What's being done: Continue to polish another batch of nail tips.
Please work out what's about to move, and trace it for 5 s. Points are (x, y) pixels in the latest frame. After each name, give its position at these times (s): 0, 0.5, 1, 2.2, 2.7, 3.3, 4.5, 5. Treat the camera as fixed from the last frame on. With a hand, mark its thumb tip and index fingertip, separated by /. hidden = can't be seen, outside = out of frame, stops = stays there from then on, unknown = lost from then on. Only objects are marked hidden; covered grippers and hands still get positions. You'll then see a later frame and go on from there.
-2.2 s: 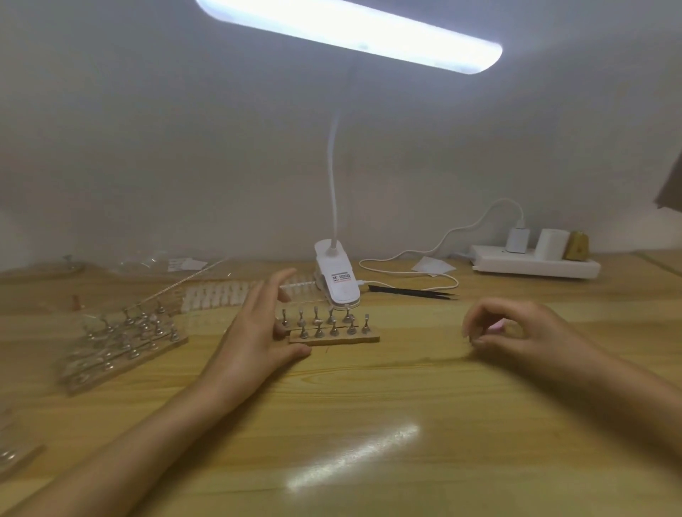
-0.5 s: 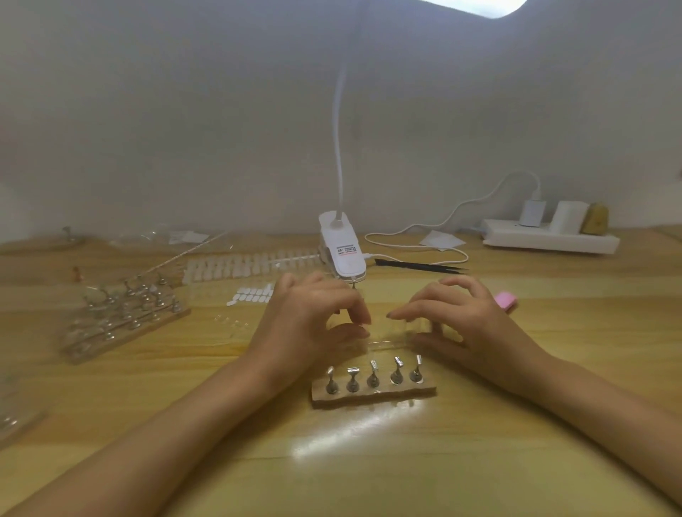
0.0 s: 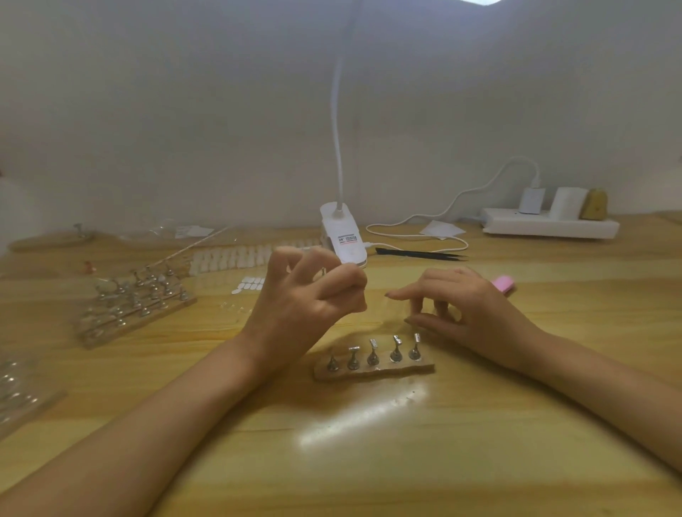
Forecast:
pink nail buffer: (502, 285) (502, 285) hidden (383, 310) (378, 317) (388, 297) (380, 311) (383, 307)
clear nail tip: hidden hidden (340, 236) (368, 292) (373, 299) stops
left hand: (367, 291)/(350, 298) (365, 303)/(360, 301) (343, 242)/(333, 244) (368, 289)/(364, 292) (375, 296)/(367, 299) stops
right hand: (408, 320)/(392, 298) (415, 302)/(395, 295) (425, 274)/(400, 272) (383, 315)/(375, 297) (385, 307)/(383, 298) (393, 292)/(389, 287) (387, 301)/(387, 294) (391, 297)/(397, 289)

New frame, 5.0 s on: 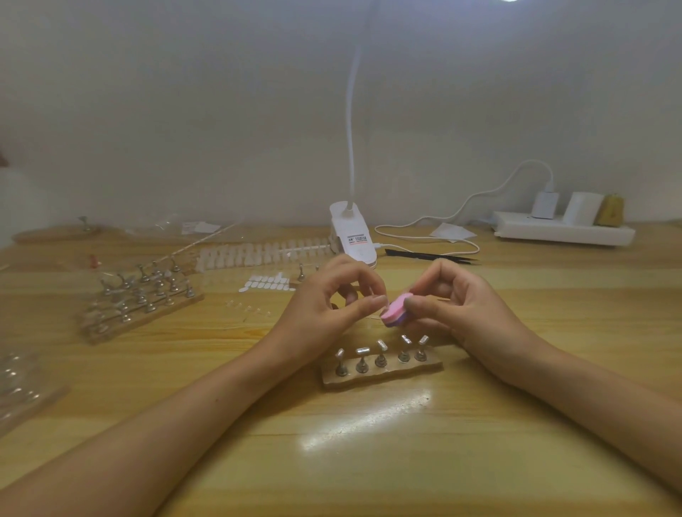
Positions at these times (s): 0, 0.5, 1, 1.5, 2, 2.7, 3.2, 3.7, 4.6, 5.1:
pink nail buffer: (397, 310) (399, 309) (395, 312) (394, 311) (399, 307) (405, 301) (396, 310) (405, 299) (433, 285) (449, 305)
clear nail tip: (387, 302) (388, 303) (387, 304) (387, 302) (389, 305) (392, 308) (389, 302) (391, 302) (374, 279) (377, 288)
left hand: (386, 301)/(385, 301) (386, 301)/(386, 301) (386, 301)/(385, 302) (388, 301)/(387, 300) (390, 304)/(389, 302) (393, 306)/(391, 305) (390, 301)/(385, 299) (390, 302)/(388, 299) (375, 280)/(372, 284) (377, 286)/(374, 292)
right hand: (406, 300)/(410, 291) (408, 296)/(404, 258) (405, 296)/(404, 246) (402, 297)/(405, 241) (407, 290)/(409, 239) (410, 286)/(405, 244) (404, 293)/(404, 240) (411, 286)/(414, 238) (442, 267)/(438, 231) (457, 302)/(445, 291)

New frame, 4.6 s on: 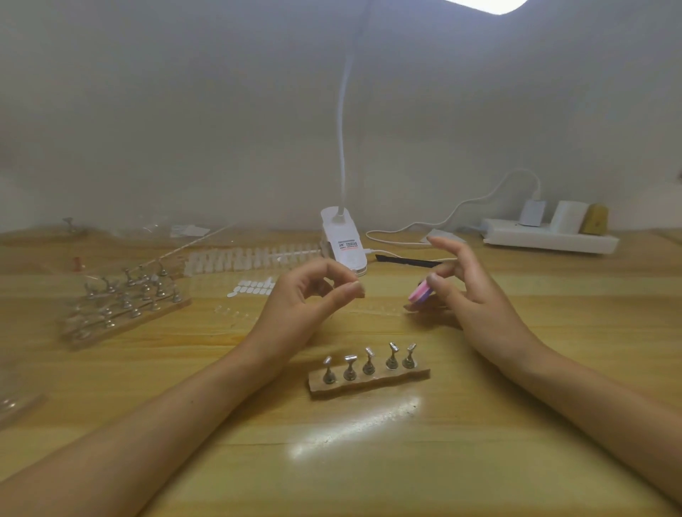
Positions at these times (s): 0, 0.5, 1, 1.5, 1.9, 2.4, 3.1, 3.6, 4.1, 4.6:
wooden nail stand with five metal pegs: (369, 375) (369, 375) (369, 375) (369, 375) (384, 372) stops
pink nail buffer: (422, 292) (437, 313) (432, 324) stops
clear nail tip: (362, 286) (365, 295) (384, 290) (393, 286) (393, 336) (346, 352) (342, 356) (345, 356) stops
left hand: (364, 287)/(361, 291) (366, 293)/(363, 299) (386, 285)/(385, 292) (364, 341)/(375, 290) (347, 373)/(357, 318) (357, 362)/(349, 309) (357, 362)/(352, 297) (358, 365)/(352, 296) (358, 365)/(354, 299) (312, 305)/(322, 293)
right hand: (431, 274)/(427, 239) (445, 310)/(434, 299) (388, 298)/(380, 275) (393, 299)/(392, 278) (395, 347)/(396, 333) (345, 361)/(345, 345) (335, 362)/(344, 351) (355, 351)/(342, 335) (355, 352)/(346, 354) (425, 316)/(415, 291)

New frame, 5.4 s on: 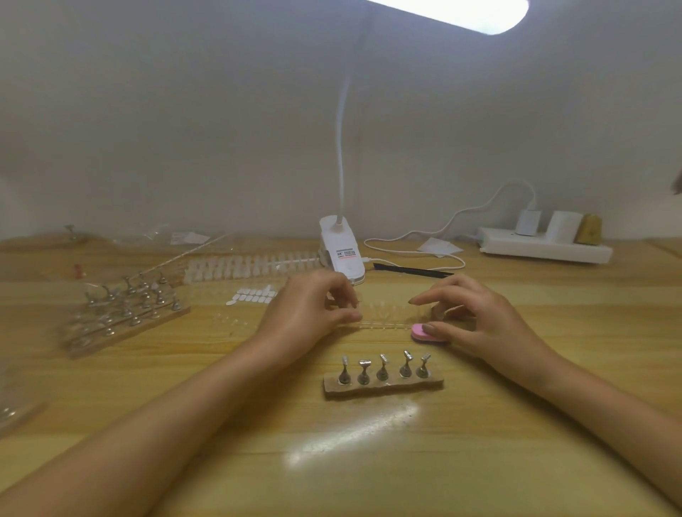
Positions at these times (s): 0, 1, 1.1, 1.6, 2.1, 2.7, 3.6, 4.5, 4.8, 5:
pink nail buffer: (428, 333) (428, 333) (428, 333) (428, 333) (428, 333) (432, 314) (393, 343) (382, 338) (388, 328) (383, 335)
clear nail tip: hidden hidden hidden (347, 298) (343, 309) (353, 307) (364, 342) (374, 328) stops
left hand: (362, 315)/(356, 305) (346, 313)/(342, 311) (349, 319)/(346, 310) (349, 295)/(340, 309) (344, 312)/(329, 311) (351, 309)/(340, 311) (367, 342)/(353, 347) (376, 326)/(372, 329) stops
right hand: (423, 328)/(410, 304) (422, 328)/(410, 308) (421, 328)/(410, 309) (420, 329)/(408, 309) (425, 336)/(417, 312) (429, 323)/(423, 308) (395, 347)/(383, 332) (388, 337)/(392, 324) (391, 328)/(394, 316) (387, 330)/(390, 319)

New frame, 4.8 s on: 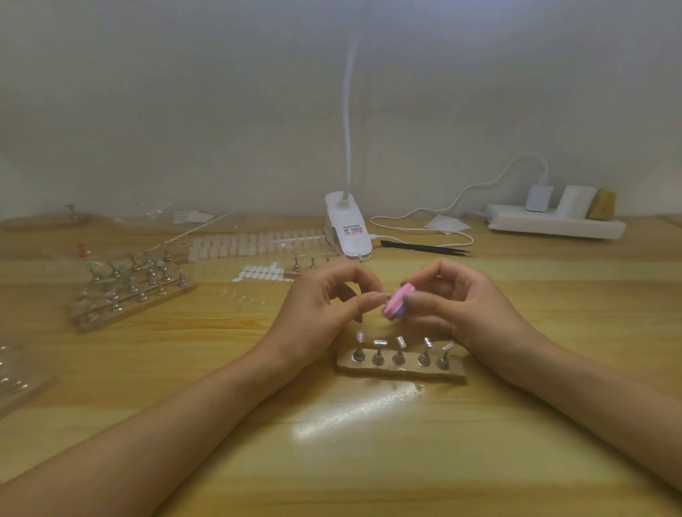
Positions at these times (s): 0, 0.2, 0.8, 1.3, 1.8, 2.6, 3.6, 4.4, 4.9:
pink nail buffer: (399, 302) (393, 309) (393, 307) (394, 312) (392, 312) (405, 288) (389, 312) (400, 299) (388, 320)

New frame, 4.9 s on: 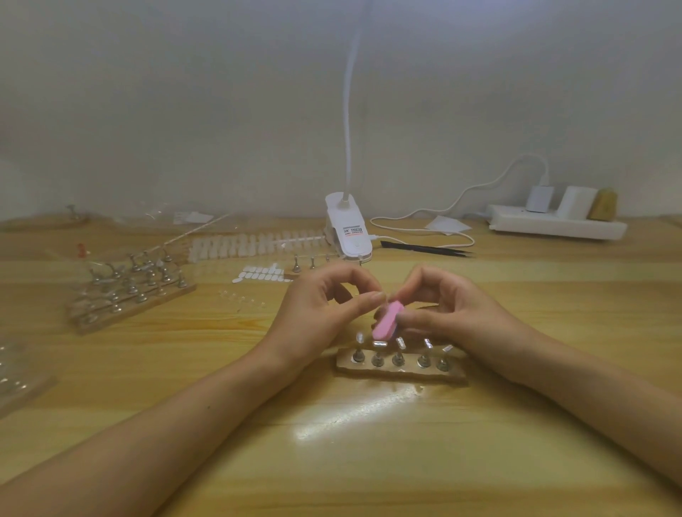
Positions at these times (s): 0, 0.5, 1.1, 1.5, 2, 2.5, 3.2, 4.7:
pink nail buffer: (388, 321) (401, 295) (392, 314) (391, 319) (395, 309) (394, 306) (391, 313) (406, 291)
right hand: (396, 308)/(400, 298) (404, 295)/(406, 287) (399, 307)/(398, 296) (398, 308)/(400, 296) (399, 306)/(401, 296) (401, 303)/(403, 294) (398, 303)/(401, 294) (408, 285)/(408, 283)

